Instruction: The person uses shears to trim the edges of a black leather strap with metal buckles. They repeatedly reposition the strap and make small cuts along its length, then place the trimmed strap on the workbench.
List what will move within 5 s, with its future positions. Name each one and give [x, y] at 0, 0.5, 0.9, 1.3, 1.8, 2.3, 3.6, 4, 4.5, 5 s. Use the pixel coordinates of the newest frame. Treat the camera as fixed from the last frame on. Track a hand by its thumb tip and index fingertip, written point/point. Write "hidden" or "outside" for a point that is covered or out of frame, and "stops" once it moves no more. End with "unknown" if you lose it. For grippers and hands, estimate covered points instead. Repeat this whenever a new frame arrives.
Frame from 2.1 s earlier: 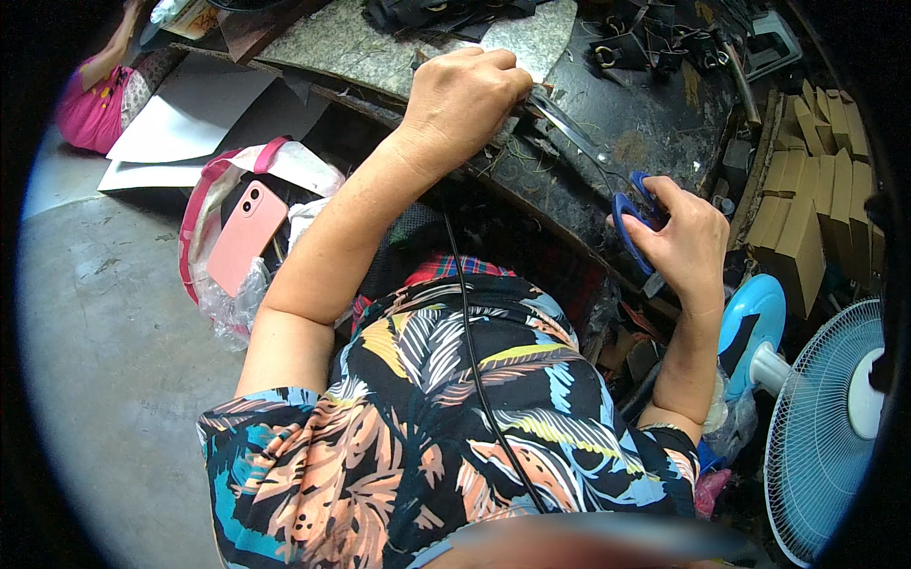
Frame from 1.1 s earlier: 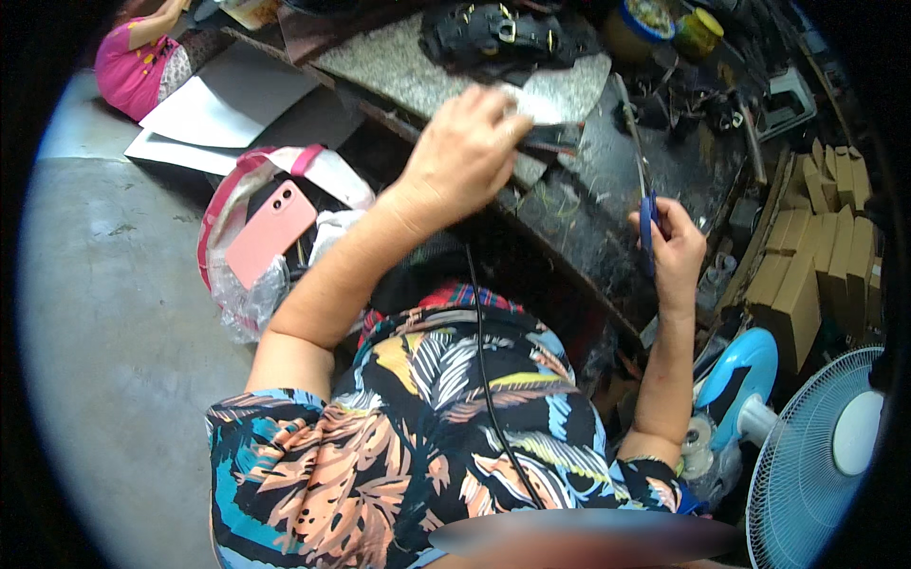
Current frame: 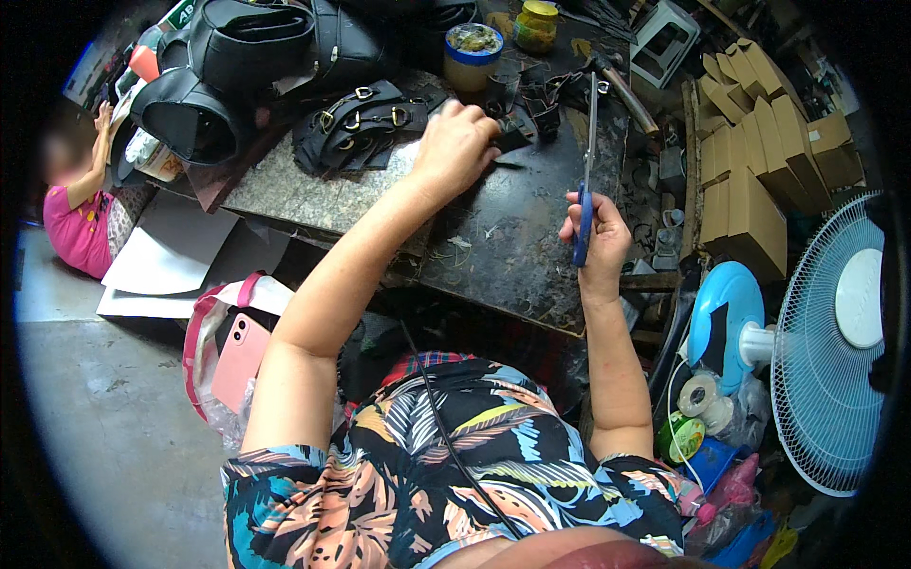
blue-handled shears: [588, 168] [523, 193] [534, 218] [544, 181] [532, 206] [500, 207] [505, 209] [506, 203] [468, 222] [447, 236]
black leather strap with buckles: [503, 128] [458, 163] [453, 153] [446, 157] [421, 181] [422, 183] [427, 182] [410, 187] [390, 205] [392, 201]
left hand: [489, 157]/[490, 132] [438, 184]/[443, 168] [435, 182]/[438, 163] [436, 173]/[438, 152] [424, 184]/[419, 155] [413, 181]/[425, 139] [421, 161]/[419, 155] [404, 190]/[403, 171] [367, 220]/[363, 192] [360, 223]/[360, 206]
right hand: [569, 207]/[568, 197] [534, 228]/[541, 223] [557, 246]/[554, 262] [572, 216]/[564, 239] [537, 255]/[549, 245] [526, 249]/[548, 222] [534, 245]/[551, 222] [531, 243]/[554, 222] [510, 259]/[524, 230] [492, 266]/[503, 238]

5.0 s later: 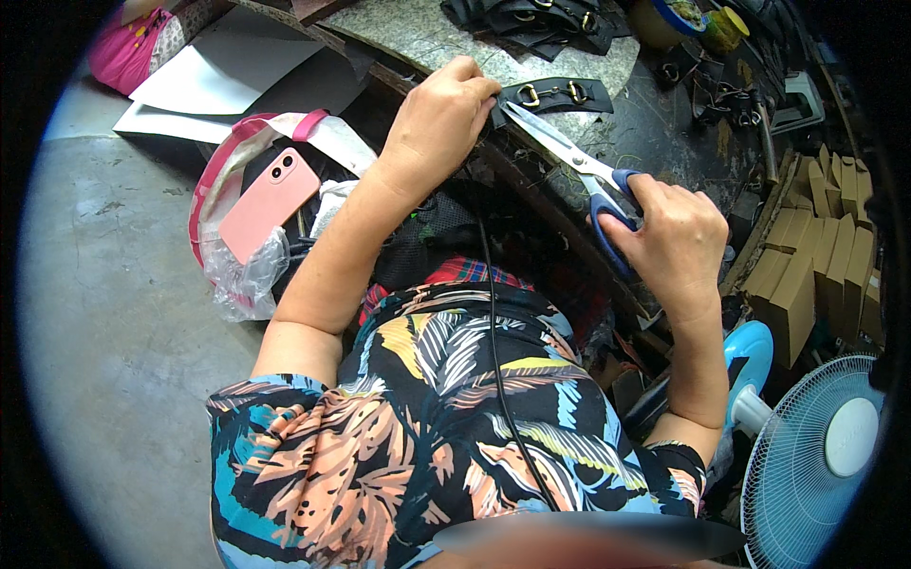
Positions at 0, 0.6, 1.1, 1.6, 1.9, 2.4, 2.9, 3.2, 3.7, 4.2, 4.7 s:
blue-handled shears: [579, 161] [577, 148] [617, 161] [586, 167] [666, 166] [624, 163] [664, 167] [645, 161] [638, 164] [646, 173] [666, 171]
black leather strap with buckles: [544, 95] [547, 96] [545, 96] [548, 98] [561, 95] [597, 92] [605, 96] [591, 90] [579, 98] [585, 103] [584, 103]
left hand: [488, 100]/[496, 82] [505, 91]/[504, 79] [513, 104]/[518, 94] [514, 96]/[507, 81] [520, 105]/[526, 91] [567, 118]/[595, 93] [600, 113]/[602, 92] [594, 112]/[594, 92] [594, 99]/[580, 88] [601, 84]/[584, 75] [607, 114]/[605, 99]
right hand: [609, 214]/[637, 195] [612, 199]/[635, 181] [639, 221]/[663, 202] [619, 223]/[640, 201] [667, 225]/[692, 208] [638, 214]/[661, 202] [672, 215]/[695, 206] [653, 209]/[677, 204] [647, 211]/[669, 207] [658, 226]/[679, 209] [673, 221]/[693, 212]

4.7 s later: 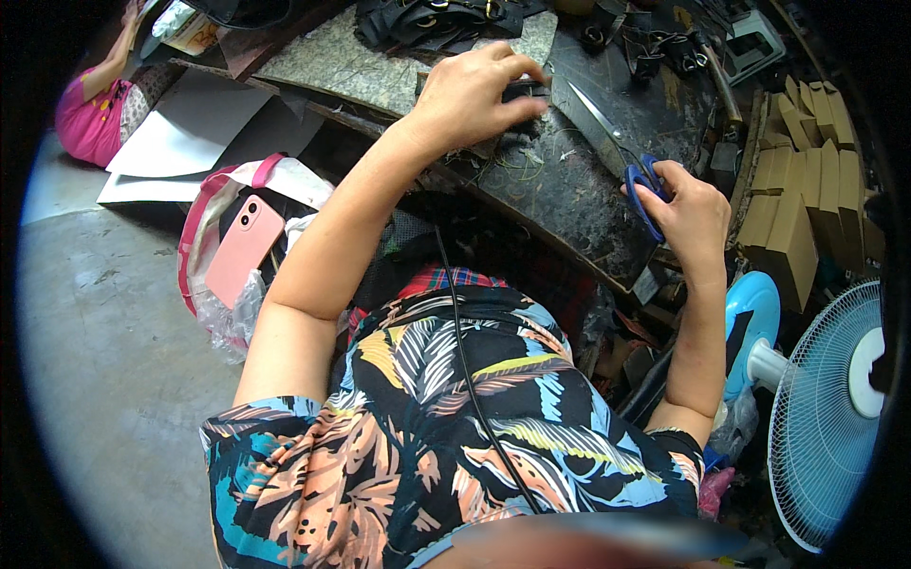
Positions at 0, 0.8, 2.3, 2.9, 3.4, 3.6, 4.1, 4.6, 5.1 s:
blue-handled shears: [616, 137] [590, 147] [516, 115] [529, 120] [529, 123] [532, 126] [577, 129] [648, 108] [689, 111]
black leather strap with buckles: [512, 90] [498, 86] [470, 85] [461, 89] [471, 90] [479, 87] [438, 103] outside outside
left hand: [538, 94]/[533, 80] [518, 94]/[505, 83] [424, 81]/[417, 73] [423, 104]/[412, 93] [440, 71]/[436, 63] [442, 69]/[438, 62] [444, 74]/[433, 64] [458, 37]/[478, 1] [523, 23]/outside
right hand: [634, 187]/[654, 173] [617, 196]/[635, 174] [551, 158]/[576, 134] [569, 165]/[586, 138] [565, 172]/[586, 143] [564, 172]/[585, 145] [600, 180]/[609, 158] [633, 153]/[631, 145] [664, 139]/[649, 142]

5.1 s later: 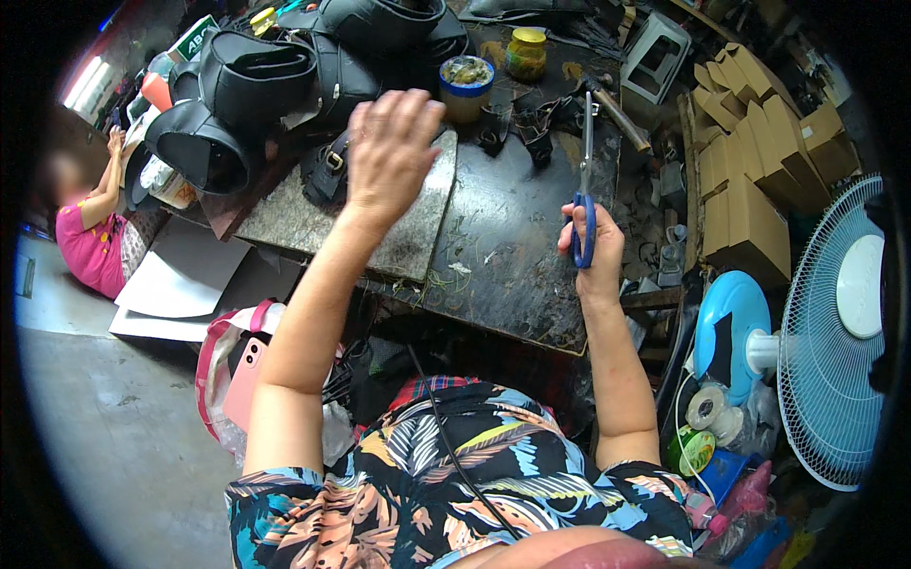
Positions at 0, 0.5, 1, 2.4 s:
blue-handled shears: [587, 171] [570, 173] [522, 204] [525, 234]
black leather strap with buckles: [494, 128] [477, 156] [448, 168] [439, 186]
left hand: [433, 150]/[438, 108] [481, 171]/[472, 159] [434, 187]/[444, 168] [442, 179]/[441, 185]
right hand: [572, 207]/[564, 214] [560, 211]/[553, 215] [534, 225]/[530, 248] [545, 253]/[549, 276]

